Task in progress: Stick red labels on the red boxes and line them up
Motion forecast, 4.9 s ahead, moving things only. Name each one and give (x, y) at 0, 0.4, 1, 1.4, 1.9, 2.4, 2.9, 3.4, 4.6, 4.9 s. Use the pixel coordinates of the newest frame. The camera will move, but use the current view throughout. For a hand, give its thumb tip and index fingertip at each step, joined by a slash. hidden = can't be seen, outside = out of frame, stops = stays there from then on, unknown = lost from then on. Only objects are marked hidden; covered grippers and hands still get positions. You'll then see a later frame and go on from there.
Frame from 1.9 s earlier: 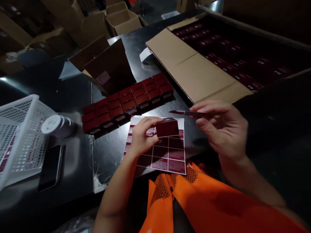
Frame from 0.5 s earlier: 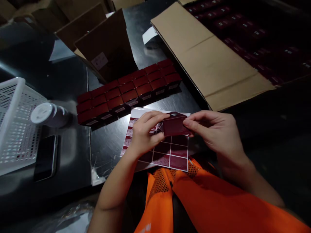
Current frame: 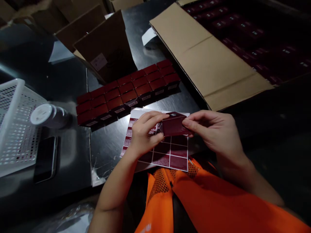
small red box: (173, 124) (172, 124) (172, 124) (174, 123) (176, 119) (98, 124) (87, 128) stops
sheet of red labels: (158, 144) (158, 144) (158, 144) (158, 144) (158, 144) (158, 144) (158, 144) (170, 137) (175, 133) (175, 130)
left hand: (165, 129)/(170, 117) (165, 128)/(170, 117) (165, 128)/(170, 117) (167, 129)/(172, 117) (176, 130)/(167, 108) (101, 168)/(97, 163) (100, 180)/(98, 175) (68, 140)/(61, 136) (155, 137)/(150, 116) (155, 129)/(151, 113)
right hand: (180, 122)/(184, 122) (181, 122)/(184, 122) (180, 120)/(183, 121) (175, 121)/(187, 122) (184, 123)/(177, 113) (105, 129)/(94, 121) (111, 119)/(110, 106) (179, 137)/(174, 121) (158, 134)/(153, 121) (158, 124)/(153, 114)

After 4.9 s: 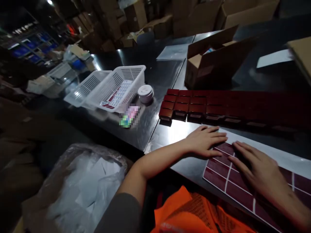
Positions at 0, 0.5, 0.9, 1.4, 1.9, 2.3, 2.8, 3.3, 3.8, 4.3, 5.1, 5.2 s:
small red box: hidden hidden hidden hidden hidden hidden hidden hidden hidden outside (280, 180) (284, 177)
sheet of red labels: (258, 178) (253, 181) (255, 184) (239, 183) outside outside outside outside outside (298, 197) stops
red label: (225, 148) (221, 146) (230, 150) (235, 159) (259, 171) (281, 181) (277, 183) hidden hidden hidden outside outside
left hand: (223, 156)/(227, 138) (222, 158)/(224, 139) (220, 156)/(221, 141) (214, 152)/(214, 139) (262, 188)/(249, 165) (256, 178)/(256, 162) (253, 175)/(254, 162) (254, 184)/(257, 166) (257, 186)/(260, 166) (269, 171)/(260, 135) (273, 192)/(268, 153) (275, 184)/(273, 177)
right hand: (231, 155)/(228, 141) (227, 153)/(231, 144) (224, 157)/(230, 149) (227, 164)/(232, 152) (294, 205)/outside (268, 178)/(270, 172) (276, 182)/(270, 179) unknown

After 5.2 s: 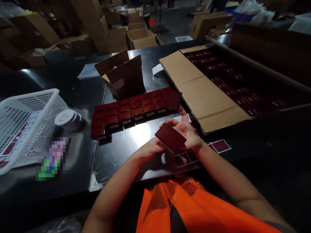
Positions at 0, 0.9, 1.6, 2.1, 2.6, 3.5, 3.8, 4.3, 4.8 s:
small red box: (171, 138) (169, 138) (167, 140) (167, 140) (167, 140) (154, 128) stops
sheet of red labels: (190, 142) (190, 142) (190, 142) (190, 142) (190, 142) (180, 150) (178, 150) stops
red label: (174, 100) (175, 138) (169, 141) (169, 141) (168, 141) hidden hidden hidden hidden
left hand: (170, 146)/(174, 140) (167, 144)/(161, 132) (170, 146)/(161, 134) (169, 146)/(160, 134) (169, 146)/(161, 134) (152, 127)/(148, 125) (153, 125)/(150, 123) (154, 124)/(151, 124) unknown
right hand: (182, 144)/(175, 105) (184, 134)/(186, 132) (175, 133)/(176, 134) (175, 134)/(176, 134) (174, 134)/(175, 134) (169, 142)/(169, 129) (177, 137)/(174, 131) (175, 136)/(175, 132) (176, 136)/(175, 139)

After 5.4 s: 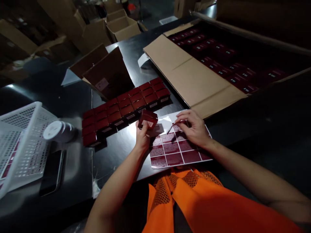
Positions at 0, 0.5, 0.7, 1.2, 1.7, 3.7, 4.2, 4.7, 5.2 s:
small red box: (148, 120) (159, 129) (161, 134) (162, 135) (160, 136) (113, 134) (102, 135) stops
sheet of red labels: (176, 142) (173, 142) (173, 142) (173, 142) (173, 142) (173, 142) (173, 142) (172, 142) (170, 146)
red label: (171, 128) (188, 90) (173, 102) (161, 135) (160, 136) hidden hidden hidden hidden
left hand: (145, 120)/(146, 117) (157, 138)/(147, 113) (166, 144)/(154, 119) (164, 139)/(160, 127) (163, 138)/(160, 128) unknown
right hand: (176, 121)/(175, 121) (163, 134)/(188, 102) (168, 138)/(182, 110) (168, 129)/(171, 128) (164, 129)/(165, 128) (120, 135)/(112, 126) (126, 124)/(122, 112) (179, 131)/(174, 123) (177, 131)/(174, 123)

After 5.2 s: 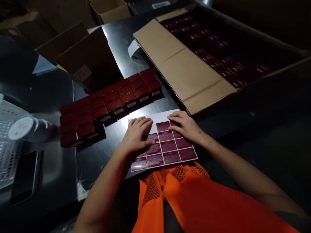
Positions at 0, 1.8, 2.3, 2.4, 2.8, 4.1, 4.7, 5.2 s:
small red box: hidden hidden hidden hidden hidden (147, 120) (145, 122) (138, 123)
sheet of red labels: (161, 142) (162, 145) (158, 140) (158, 139) (161, 136) (154, 139) stops
red label: (163, 126) (180, 115) outside outside hidden hidden (155, 123) (156, 120)
left hand: (155, 142)/(153, 121) (152, 141)/(152, 122) (155, 131)/(154, 119) (157, 133)/(155, 120) (157, 128)/(154, 113) (148, 126)/(135, 106) (149, 130)/(137, 113) (150, 130)/(129, 100)
right hand: (168, 126)/(165, 118) (171, 131)/(170, 134) (239, 26)/(242, 7) (236, 19)/(234, 15) unknown

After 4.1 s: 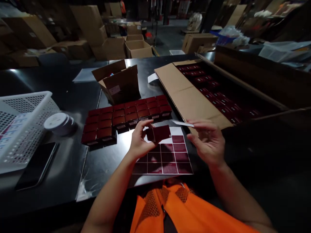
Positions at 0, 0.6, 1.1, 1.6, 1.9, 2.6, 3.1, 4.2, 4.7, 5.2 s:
small red box: (159, 134) (159, 134) (154, 134) (162, 137) (160, 137) (160, 138) (156, 128) (160, 132) stops
red label: (182, 124) (180, 134) (182, 133) (162, 139) (161, 139) (161, 140) hidden hidden hidden hidden
left hand: (159, 139)/(153, 121) (161, 141)/(155, 126) (162, 142)/(152, 117) (164, 141)/(160, 131) (162, 139)/(160, 131) (164, 140)/(161, 132) (154, 128)/(149, 123) (162, 129)/(156, 127) stops
right hand: (187, 134)/(195, 127) (185, 130)/(187, 127) (186, 129)/(190, 127) (169, 135)/(171, 132) (167, 135)/(169, 131) (166, 134)/(169, 127) (178, 142)/(174, 135) (183, 142)/(178, 135) (184, 142)/(177, 139) (181, 139)/(178, 141)

